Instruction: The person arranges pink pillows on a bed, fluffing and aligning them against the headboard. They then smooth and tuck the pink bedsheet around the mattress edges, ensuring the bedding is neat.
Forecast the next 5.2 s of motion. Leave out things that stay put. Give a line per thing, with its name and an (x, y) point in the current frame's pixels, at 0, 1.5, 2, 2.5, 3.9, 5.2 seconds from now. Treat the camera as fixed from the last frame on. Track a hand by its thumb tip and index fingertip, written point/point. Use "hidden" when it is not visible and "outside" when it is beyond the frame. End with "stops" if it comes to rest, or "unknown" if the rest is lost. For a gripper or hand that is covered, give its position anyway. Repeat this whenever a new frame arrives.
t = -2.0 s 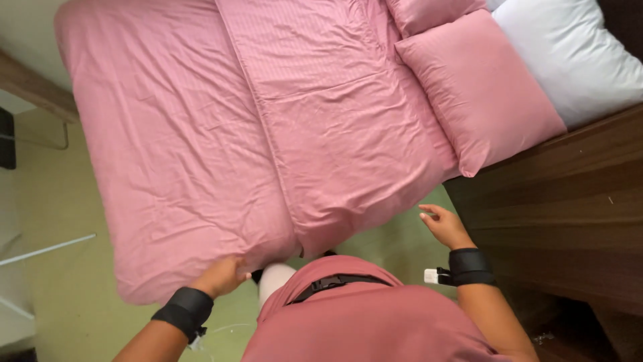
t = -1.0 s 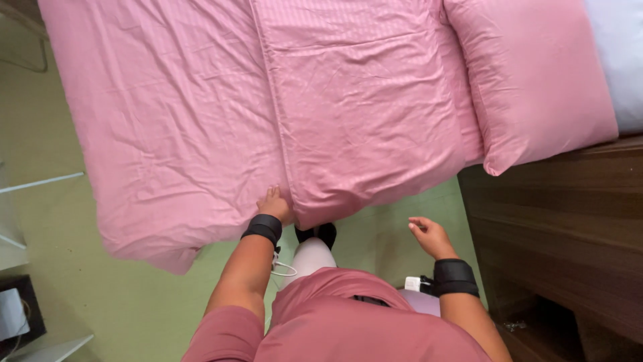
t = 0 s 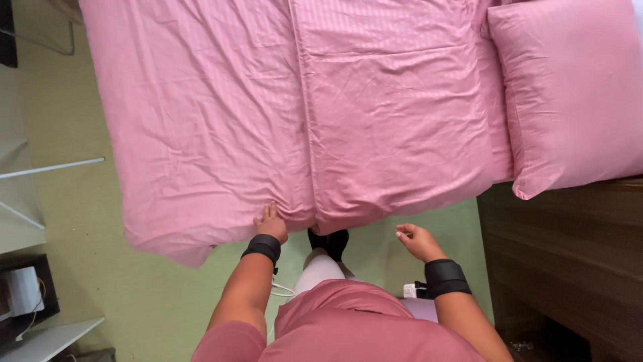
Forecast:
pink striped duvet: (296, 111) (292, 115) (276, 114) (280, 117) (284, 109) (287, 101)
left hand: (280, 231)/(279, 222) (228, 221)/(227, 217) (240, 213)/(235, 207) (255, 200)/(244, 173) (235, 177)/(222, 158) (220, 168)/(203, 149)
right hand: (397, 232)/(398, 226) (287, 209)/(281, 194) (276, 193)/(278, 183) (273, 193)/(280, 173) (239, 219)/(227, 211) (271, 161)/(277, 141)

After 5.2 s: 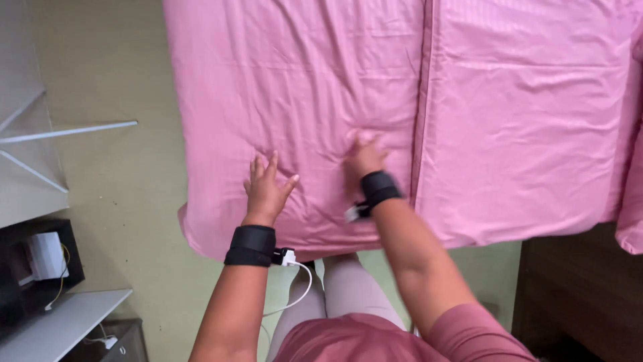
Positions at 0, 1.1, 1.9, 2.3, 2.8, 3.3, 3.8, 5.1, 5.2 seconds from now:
pink striped duvet: (402, 116) (398, 65) (382, 49) (378, 73) (381, 57) (381, 57) (381, 57) (447, 45) (446, 49)
left hand: (297, 183)/(275, 154) (263, 200)/(228, 164) (259, 196)/(230, 160) (267, 198)/(250, 157) (239, 225)/(227, 192) (260, 198)/(241, 181) (401, 225)/(382, 194) (619, 181)/(590, 152) (620, 175)/(591, 149)
right hand: (345, 161)/(354, 136) (279, 156)/(270, 134) (256, 147)/(250, 133) (314, 186)/(308, 161) (319, 226)/(313, 214) (426, 237)/(426, 229) (558, 272)/(556, 261) (615, 161)/(610, 156) (611, 160)/(610, 155)

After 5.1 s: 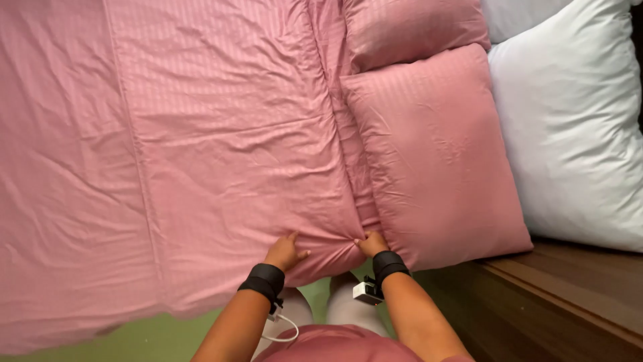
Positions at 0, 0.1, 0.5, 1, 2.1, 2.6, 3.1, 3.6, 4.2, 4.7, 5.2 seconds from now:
pink striped duvet: (166, 156) (169, 158) (172, 160) (167, 160) (185, 103) (197, 61) (194, 30) (177, 16) (162, 21) stops
left hand: (309, 253)/(297, 231) (312, 249)/(298, 228) (317, 249)/(302, 230) (299, 261)/(292, 242) (293, 114)/(273, 94) (304, 109)/(274, 95) (281, 59)/(252, 33) (267, 63)/(239, 41) (260, 74)/(231, 53) (258, 68)/(230, 46) (258, 68)/(231, 47)
right hand: (354, 240)/(359, 236) (354, 239)/(361, 235) (351, 219)/(361, 204) (358, 187)/(361, 176) (385, 34)/(388, 29) (337, 59)/(342, 62) (336, 44)/(343, 51) outside/(329, 6) (302, 20)/(329, 14) (305, 27)/(343, 23) (304, 28)/(341, 26)

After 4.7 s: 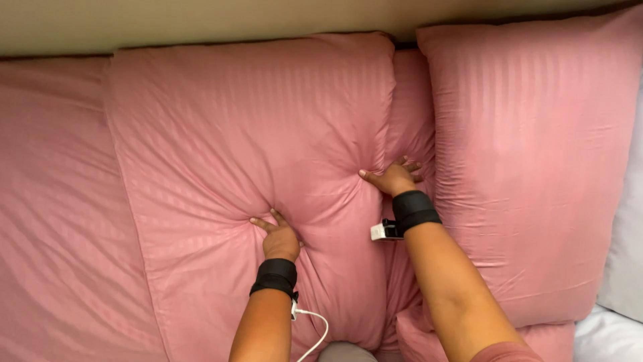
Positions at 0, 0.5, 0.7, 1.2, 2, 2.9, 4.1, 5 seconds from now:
pink striped duvet: (191, 206) (194, 202) (201, 200) (220, 195) (247, 168) (167, 218) (174, 233) (169, 282)
left hand: (301, 245)/(269, 209) (301, 239)/(270, 204) (309, 237)/(275, 205) (320, 179)/(310, 179) (401, 83)/(400, 51) (273, 203)/(259, 149) (277, 213)/(255, 161) (220, 285)/(183, 231)
right hand: (360, 175)/(410, 156) (359, 169)/(407, 152) (362, 167)/(410, 149) (364, 171)/(413, 151) (369, 170)/(417, 156) (349, 207)/(363, 206) (302, 201)/(303, 168) (334, 298)/(339, 245)

